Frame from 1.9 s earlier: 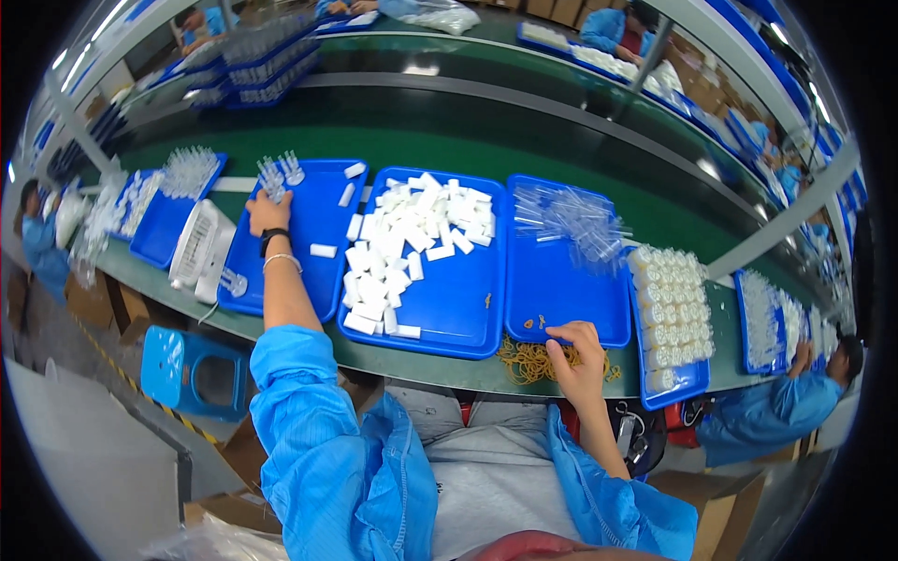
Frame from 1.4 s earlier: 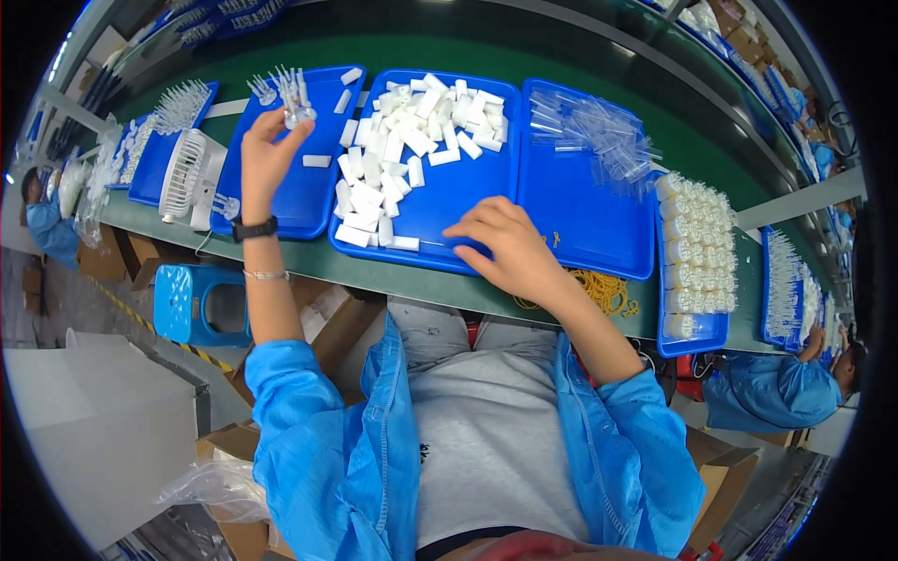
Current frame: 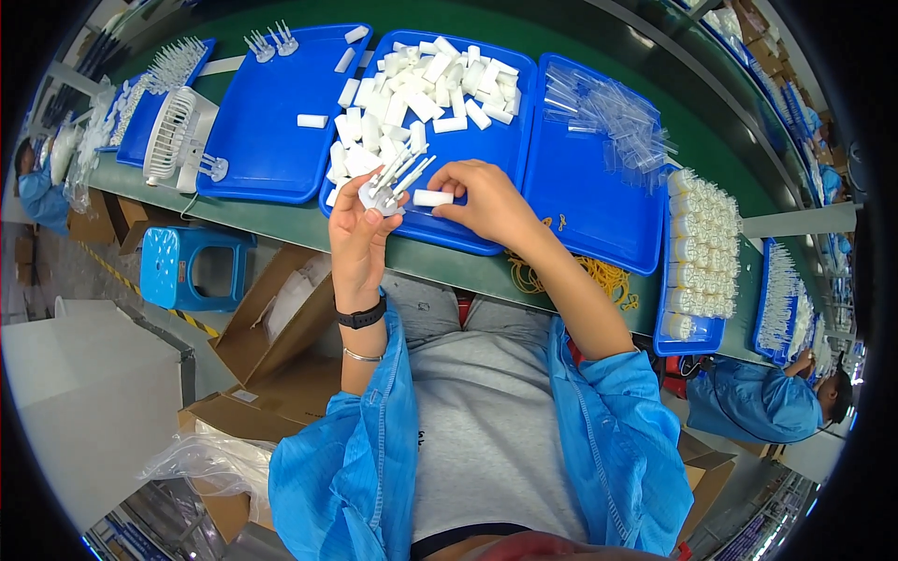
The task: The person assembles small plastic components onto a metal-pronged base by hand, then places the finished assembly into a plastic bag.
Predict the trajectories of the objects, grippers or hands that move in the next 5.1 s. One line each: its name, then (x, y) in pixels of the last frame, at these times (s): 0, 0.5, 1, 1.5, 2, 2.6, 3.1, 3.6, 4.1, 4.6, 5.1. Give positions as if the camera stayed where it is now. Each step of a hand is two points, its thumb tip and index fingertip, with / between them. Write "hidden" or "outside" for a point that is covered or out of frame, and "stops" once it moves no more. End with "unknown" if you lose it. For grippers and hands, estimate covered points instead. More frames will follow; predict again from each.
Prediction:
white round base with metal prongs: (386, 191) (439, 218) (453, 234) (465, 245) (474, 253) (463, 247) (463, 245) (464, 243) (421, 221) (448, 225) (455, 231)
white plastic sleeve: (432, 198) (541, 200) (526, 226) (524, 233) (501, 248) (482, 242) (482, 243) (487, 240) (435, 215) (471, 235) (480, 243)
white plastic sleeve: (449, 125) (449, 125) (449, 125) (449, 125) (449, 125) (449, 125) (449, 125) (447, 125) (476, 154) (544, 207) (530, 217)
left hand: (376, 207)/(368, 172) (419, 234)/(416, 192) (442, 249)/(442, 208) (453, 258)/(456, 221) (468, 272)/(467, 233) (468, 270)/(460, 229) (468, 269)/(461, 229) (449, 236)/(462, 221) (399, 220)/(424, 190) (439, 243)/(439, 200) (455, 255)/(449, 211)
right hand: (441, 211)/(440, 189) (551, 210)/(559, 199) (540, 235)/(537, 215) (536, 252)/(528, 229) (521, 271)/(505, 254) (506, 258)/(502, 245) (484, 266)/(482, 248) (468, 143)/(461, 124) (475, 166)/(483, 147) (548, 218)/(545, 199) (536, 229)/(527, 207)

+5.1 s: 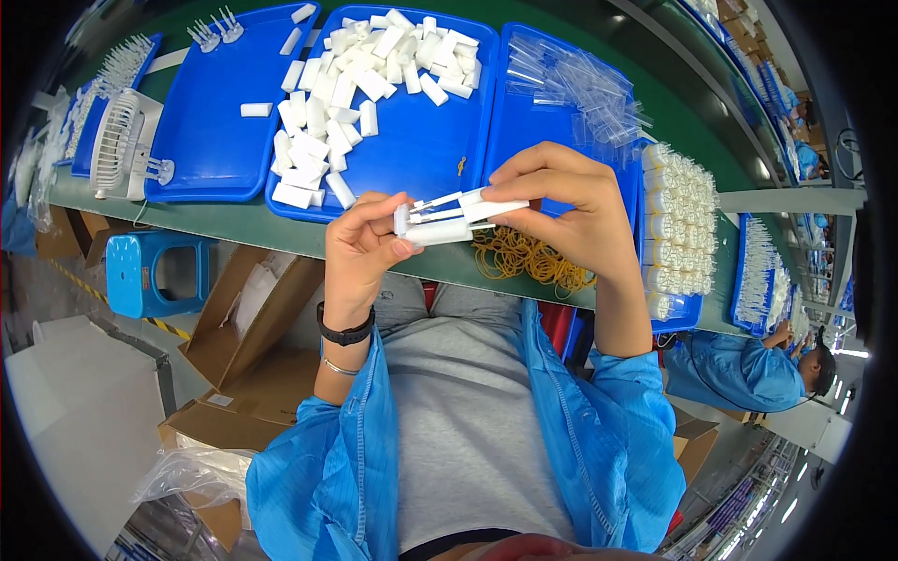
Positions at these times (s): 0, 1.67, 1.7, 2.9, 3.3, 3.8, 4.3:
white plastic sleeve: (494, 205) (440, 221) (440, 218) (429, 214) (434, 218) hidden hidden
white plastic sleeve: (434, 90) (434, 90) (434, 90) (502, 193) (487, 217) (442, 231) (451, 231)
left hand: (413, 246)/(404, 198) (416, 238)/(410, 205) (417, 238)/(410, 206) (399, 240)/(385, 196) (409, 247)/(395, 201) (420, 252)/(409, 204) (420, 247)/(420, 202)
right hand: (502, 216)/(491, 192) (464, 190)/(458, 186) (466, 154)/(460, 149) (518, 190)/(504, 167) (504, 214)/(500, 190) (467, 245)/(456, 220) (458, 242)/(443, 213)

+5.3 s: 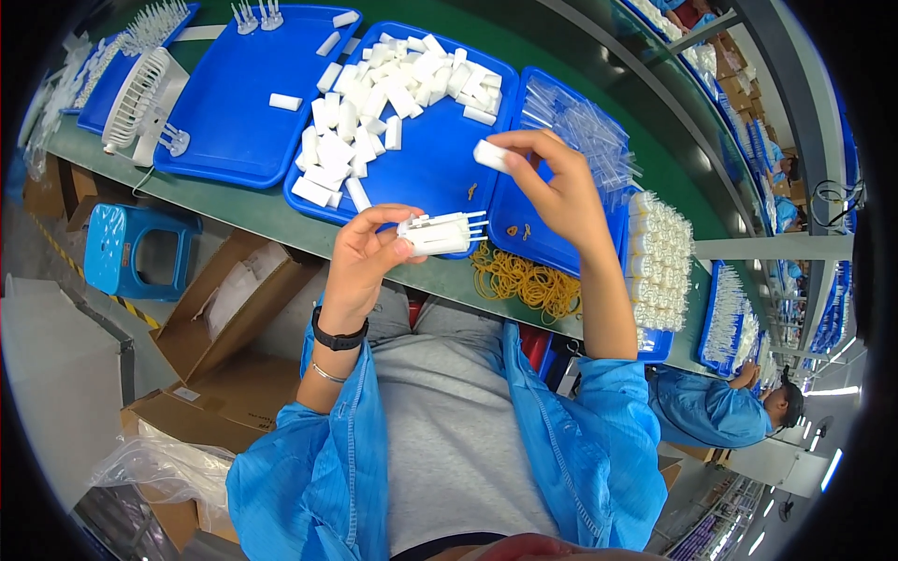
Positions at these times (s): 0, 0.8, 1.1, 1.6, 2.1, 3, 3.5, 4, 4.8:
white round base with metal prongs: (413, 233) (425, 234) (433, 240) (419, 235) (433, 250) (418, 245) (412, 237) (402, 225) (408, 233)
white plastic sleeve: (441, 238) (453, 249) (460, 255) (449, 251) (462, 268) hidden hidden hidden hidden
white plastic sleeve: (492, 156) (517, 226) (500, 219) (475, 227) (461, 242) (449, 248) (443, 238) (433, 222) (441, 235)
white plastic sleeve: (480, 115) (480, 115) (480, 115) (480, 115) (480, 115) (478, 117) (467, 136) (489, 179) (508, 206)
left hand: (408, 245)/(408, 213) (421, 250)/(417, 211) (432, 261)/(428, 221) (421, 255)/(418, 215) (434, 268)/(434, 227) (417, 256)/(423, 216) (413, 251)/(417, 212) (402, 239)/(405, 202) (407, 250)/(408, 206)
right hand: (508, 163)/(498, 144) (527, 227)/(512, 210) (512, 219)/(498, 205) (498, 243)/(482, 220) (478, 266)/(461, 240) (486, 125)/(486, 112) (474, 150)/(476, 134) (493, 199)/(490, 170) (509, 228)/(529, 208)

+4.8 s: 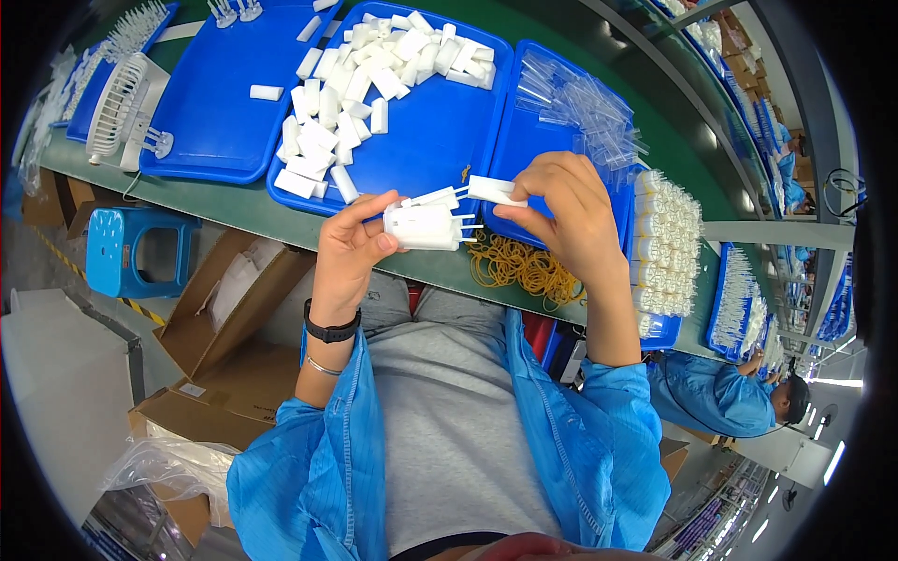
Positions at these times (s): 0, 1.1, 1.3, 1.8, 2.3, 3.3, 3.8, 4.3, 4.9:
white round base with metal prongs: (394, 222) (425, 245) (391, 218) (381, 217) (389, 223) (400, 239) (406, 247) (416, 233) (408, 240)
white plastic sleeve: (497, 191) (454, 230) (416, 190) hidden hidden hidden hidden hidden hidden
clear plastic tube: hidden hidden hidden hidden hidden (525, 175) (519, 177) (536, 205) (490, 243)
left hand: (393, 239)/(393, 192) (428, 268)/(429, 209) (381, 234)/(385, 187) (364, 220)/(377, 188) (368, 224)/(383, 196) (382, 247)/(394, 203) (411, 286)/(401, 235) (425, 257)/(421, 219) (438, 263)/(428, 224)
right hand: (501, 213)/(522, 192) (487, 225)/(474, 200) (516, 215)/(506, 194) (523, 243)/(530, 234) (605, 160)/(600, 136) (534, 193)/(541, 171) (527, 199)/(526, 177) (546, 218)/(547, 194) (504, 264)/(505, 232)

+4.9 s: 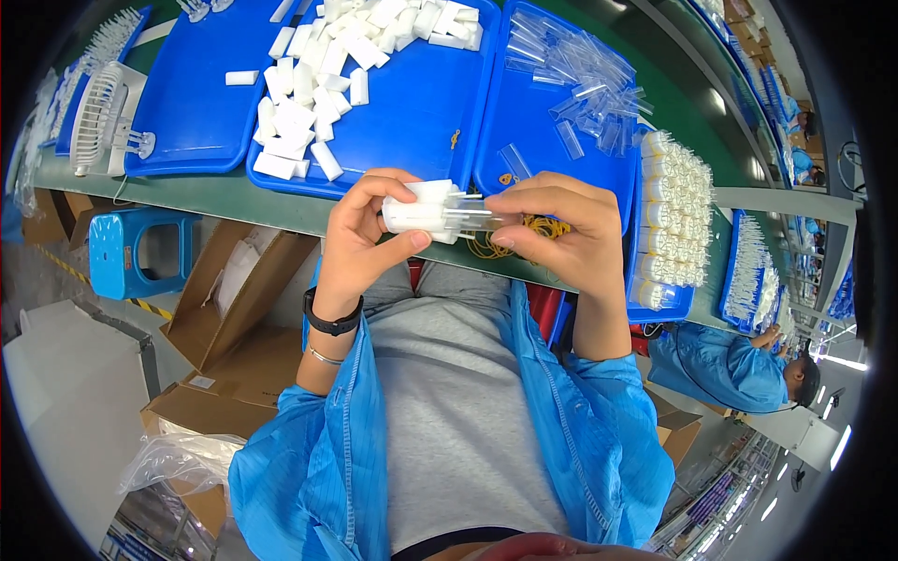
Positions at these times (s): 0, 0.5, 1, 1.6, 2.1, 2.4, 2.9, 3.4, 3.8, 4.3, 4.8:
white round base with metal prongs: (393, 215) (385, 223) (387, 226) (386, 226) (382, 221) (383, 222) (382, 225) (380, 231) (380, 221) (386, 222) (396, 207)
clear plastic tube: (480, 213) (465, 217) (460, 217) (461, 214) (457, 214) (455, 214) (457, 215) (459, 226) (470, 212) (463, 211) (476, 197)
left hand: (428, 238)/(413, 196) (431, 243)/(415, 207) (426, 238)/(418, 206) (432, 239)/(421, 204) (423, 233)/(416, 202) (423, 232)/(413, 206) (425, 231)/(412, 211) (427, 238)/(418, 220) (417, 236)/(412, 204) (410, 231)/(414, 201) (382, 209)/(402, 171)
right hand: (497, 235)/(495, 200) (487, 234)/(488, 210) (489, 232)/(488, 213) (487, 232)/(488, 207) (484, 232)/(480, 212) (482, 229)/(480, 211) (481, 225)/(479, 210) (480, 234)/(478, 219) (484, 228)/(486, 203) (464, 243)/(467, 192) (479, 218)/(490, 170)

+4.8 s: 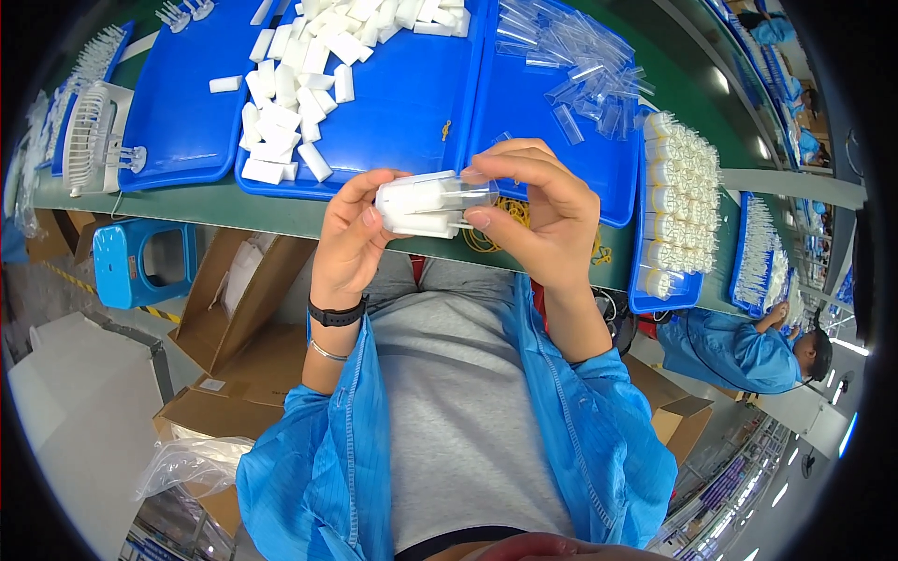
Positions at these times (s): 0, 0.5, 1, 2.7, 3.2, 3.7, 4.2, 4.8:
white round base with metal prongs: (386, 206) (379, 212) (390, 220) (405, 217) (405, 225) (402, 223) stops
clear plastic tube: (467, 192) (462, 212) (444, 214) hidden hidden hidden hidden hidden
clear plastic tube: (498, 152) (498, 152) (498, 152) (508, 188) (472, 219) (497, 203) (476, 205) (478, 207)
left hand: (371, 209)/(390, 168) (373, 224)/(387, 176) (400, 234)/(397, 186) (418, 231)/(418, 192) (441, 242)/(428, 203) (432, 236)/(427, 204) (433, 237)/(432, 206) (424, 234)/(426, 208)
right hand: (470, 215)/(478, 164) (473, 234)/(468, 191) (460, 236)/(443, 197) (507, 214)/(498, 191) (482, 230)/(471, 207) (491, 218)/(496, 164) (466, 235)/(467, 177) (495, 227)/(495, 186)

